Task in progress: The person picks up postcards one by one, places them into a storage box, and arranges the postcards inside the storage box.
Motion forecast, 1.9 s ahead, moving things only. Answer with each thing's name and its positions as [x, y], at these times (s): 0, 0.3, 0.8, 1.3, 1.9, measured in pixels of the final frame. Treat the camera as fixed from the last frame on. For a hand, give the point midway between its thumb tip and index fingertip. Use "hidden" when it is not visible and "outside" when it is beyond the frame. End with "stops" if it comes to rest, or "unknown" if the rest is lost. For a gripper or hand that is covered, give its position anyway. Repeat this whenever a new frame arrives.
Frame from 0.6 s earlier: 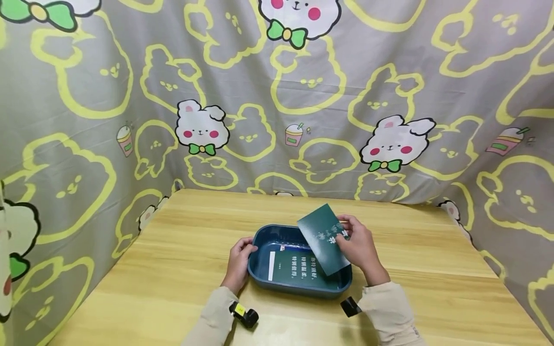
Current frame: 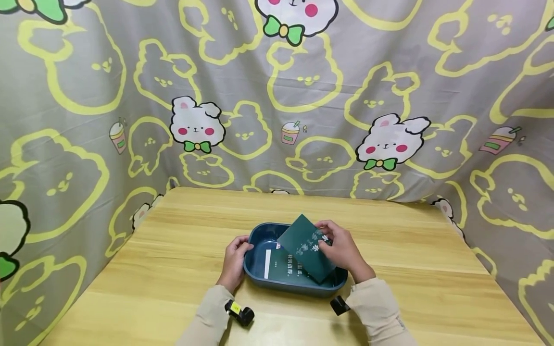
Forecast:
green postcard with white lettering: [309, 248] [304, 255] [301, 259] [301, 263] hidden
right hand: [318, 235] [312, 241] [307, 249] [304, 257] unknown

